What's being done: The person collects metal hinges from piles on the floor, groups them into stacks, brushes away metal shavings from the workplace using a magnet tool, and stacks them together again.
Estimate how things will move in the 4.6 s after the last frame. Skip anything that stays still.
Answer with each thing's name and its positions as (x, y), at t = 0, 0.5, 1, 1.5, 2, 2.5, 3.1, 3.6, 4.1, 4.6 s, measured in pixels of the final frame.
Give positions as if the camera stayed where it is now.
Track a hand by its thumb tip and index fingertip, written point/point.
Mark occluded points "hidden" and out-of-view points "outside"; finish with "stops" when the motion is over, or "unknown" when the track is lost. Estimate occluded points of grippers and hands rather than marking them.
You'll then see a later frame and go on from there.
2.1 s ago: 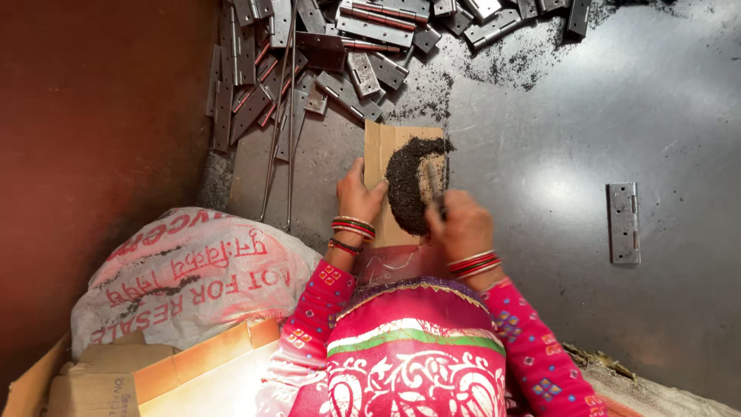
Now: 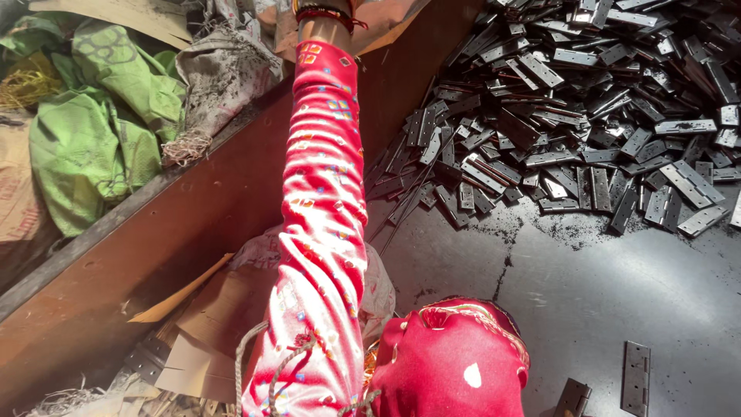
flat cardboard piece: (376, 23) (337, 141) (259, 254) (267, 256) stops
long hooked wire rake: (408, 195) (408, 195) (408, 195) (413, 194) (476, 269) (538, 348) (557, 109) (528, 90) (557, 215) (529, 86)
left hand: (377, 46)/(356, 37) (276, 113)/(261, 91) (310, 193)/(296, 179) (407, 238)/(399, 229) (478, 261)/(479, 261) (501, 288)/(500, 282) (423, 257)/(417, 247) (420, 261)/(415, 254) (421, 282)/(418, 259) (422, 284)/(418, 262)

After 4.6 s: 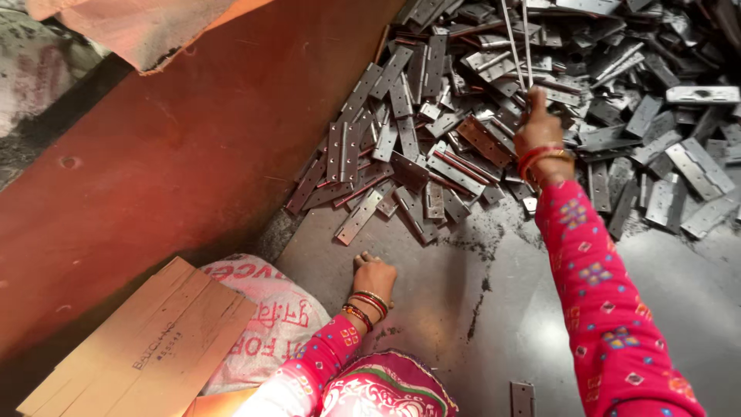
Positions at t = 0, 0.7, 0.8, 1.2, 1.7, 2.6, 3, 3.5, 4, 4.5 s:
long hooked wire rake: (518, 41) (524, 123) (506, 76) (514, 176) (515, 192) (548, 297) (618, 92) (575, 281) (662, 155) (660, 192)
steel hinge: hidden hidden hidden hidden hidden (431, 296) (418, 309) stops
left hand: (384, 304)/(378, 276) (383, 291)/(382, 273) (385, 301)/(381, 275) (386, 301)/(379, 276) (387, 298)/(383, 274) (386, 297)/(382, 273) (383, 301)/(376, 278) (381, 299)/(377, 277) (381, 284)/(370, 266) (379, 301)/(372, 276)
right hand: (532, 122)/(531, 96) (537, 210)/(541, 186) (524, 162)/(522, 132) (531, 267)/(535, 238) (533, 295)/(544, 268) (568, 388)/(585, 358) (581, 149)/(607, 132) (577, 375)/(594, 343) (642, 231)/(656, 215) (643, 271)/(659, 240)

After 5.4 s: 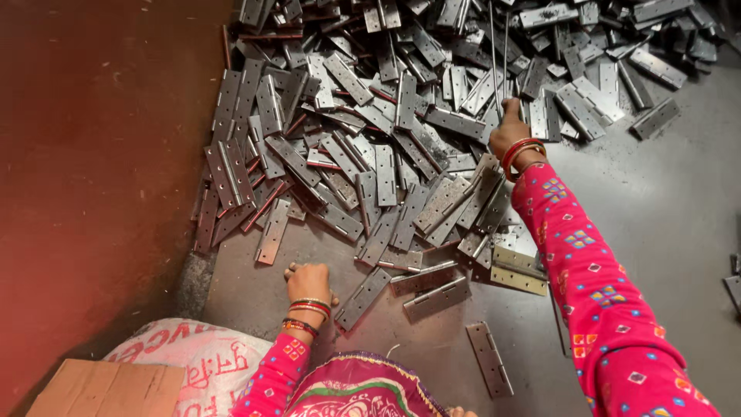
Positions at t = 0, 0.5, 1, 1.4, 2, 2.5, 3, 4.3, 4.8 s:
long hooked wire rake: (500, 58) (524, 247) (493, 168) (512, 246) (537, 310) (354, 303) (362, 268) stops
steel hinge: (490, 359) (490, 359) (490, 359) (490, 359) (490, 359) (490, 359) (473, 337) hidden hidden
steel hinge: (361, 299) (361, 299) (361, 299) (361, 299) (368, 291) (329, 271) (485, 257) hidden hidden
left hand: (326, 290)/(320, 278) (331, 296)/(319, 277) (328, 292)/(315, 269) (327, 290)/(311, 270) (366, 304)/(342, 283) (333, 265)/(326, 259) (459, 258)/(455, 247) (501, 302)/(496, 261) (525, 275)/(488, 232)
right hand: (496, 129)/(506, 97) (528, 332)/(543, 302) (499, 227)/(511, 201) (527, 332)/(530, 299) (528, 391)/(547, 357) (385, 354)/(395, 320) (462, 353)/(486, 335) (511, 295)/(499, 297) (510, 296)/(505, 296)

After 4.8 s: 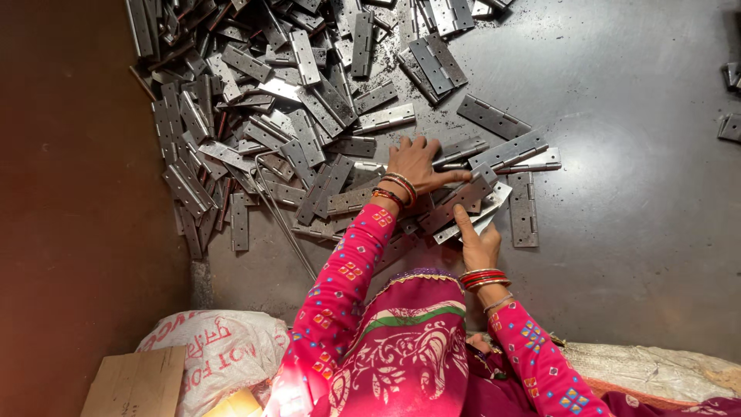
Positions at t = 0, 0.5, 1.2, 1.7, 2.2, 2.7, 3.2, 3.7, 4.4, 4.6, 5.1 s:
bunch of steel hinges: (463, 203) (456, 207) (450, 214) (460, 219) (457, 218) (463, 211) (461, 218) (450, 236) (480, 218) (489, 228) (474, 210)
left hand: (467, 182)/(431, 153) (450, 208)/(415, 190) (444, 236)/(433, 199) (455, 236)/(447, 188) (454, 227)/(451, 190) (467, 238)/(446, 195) (454, 236)/(447, 206) (448, 252)/(449, 198) (457, 240)/(458, 199) (463, 244)/(460, 195) (457, 222)/(460, 187)
right hand: (458, 208)/(467, 210) (456, 215)/(461, 209) (454, 227)/(464, 196) (455, 244)/(461, 198) (447, 250)/(464, 197) (445, 240)/(473, 196) (458, 222)/(478, 197) (448, 244)/(456, 206) (467, 243)/(489, 205) (470, 253)/(499, 201) (461, 231)/(478, 193)

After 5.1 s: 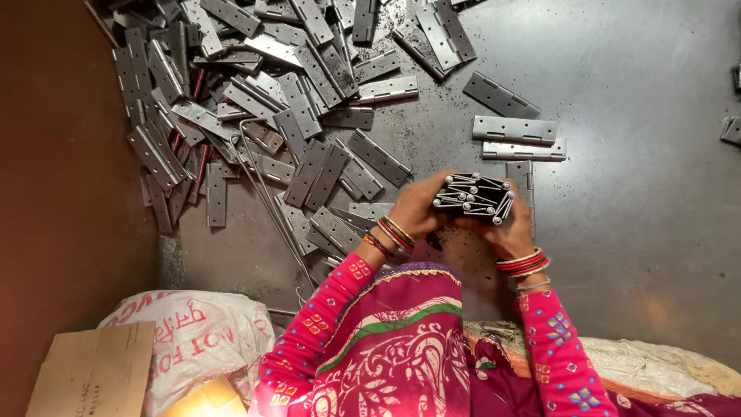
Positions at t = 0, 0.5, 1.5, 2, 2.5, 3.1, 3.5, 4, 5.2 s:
bunch of steel hinges: (475, 197) (523, 215) (519, 219) (491, 187) (513, 208) (494, 187) (489, 208) (492, 200) outside
left hand: (456, 209)/(462, 172) (487, 239)/(484, 156) (496, 231)/(497, 178) (468, 211)/(473, 160) (481, 241)/(476, 168) (485, 229)/(478, 176) (465, 219)/(489, 163) (476, 217)/(489, 158) (569, 224)/(571, 176)
right hand: (459, 219)/(480, 180) (491, 249)/(547, 177) (493, 243)/(540, 191) (476, 210)/(489, 178) (489, 235)/(517, 176) (488, 210)/(503, 173) (478, 232)/(486, 175) (475, 232)/(496, 174) outside

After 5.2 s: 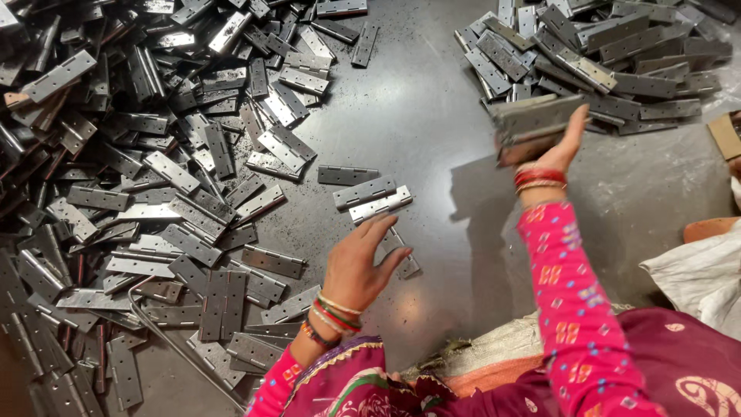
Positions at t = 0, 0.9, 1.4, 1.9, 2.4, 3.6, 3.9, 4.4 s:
bunch of steel hinges: hidden (293, 355) (276, 355) (283, 354) (285, 364) stops
steel hinge: (401, 253) (381, 240) (254, 317) hidden hidden hidden hidden hidden
left hand: (410, 251)/(393, 217) (274, 362)/(245, 347) (243, 370)/(223, 371) (260, 338)/(230, 362) (260, 380)/(253, 384) (299, 377)/(270, 383) (281, 374)/(253, 386) (281, 368)/(257, 369)
right hand: (593, 104)/(568, 94) (391, 251)/(406, 233) (290, 314)/(301, 301) (290, 338)/(311, 308) (286, 327)/(315, 317) (292, 364)/(309, 330) (288, 369)/(300, 340) (298, 361)/(300, 346)

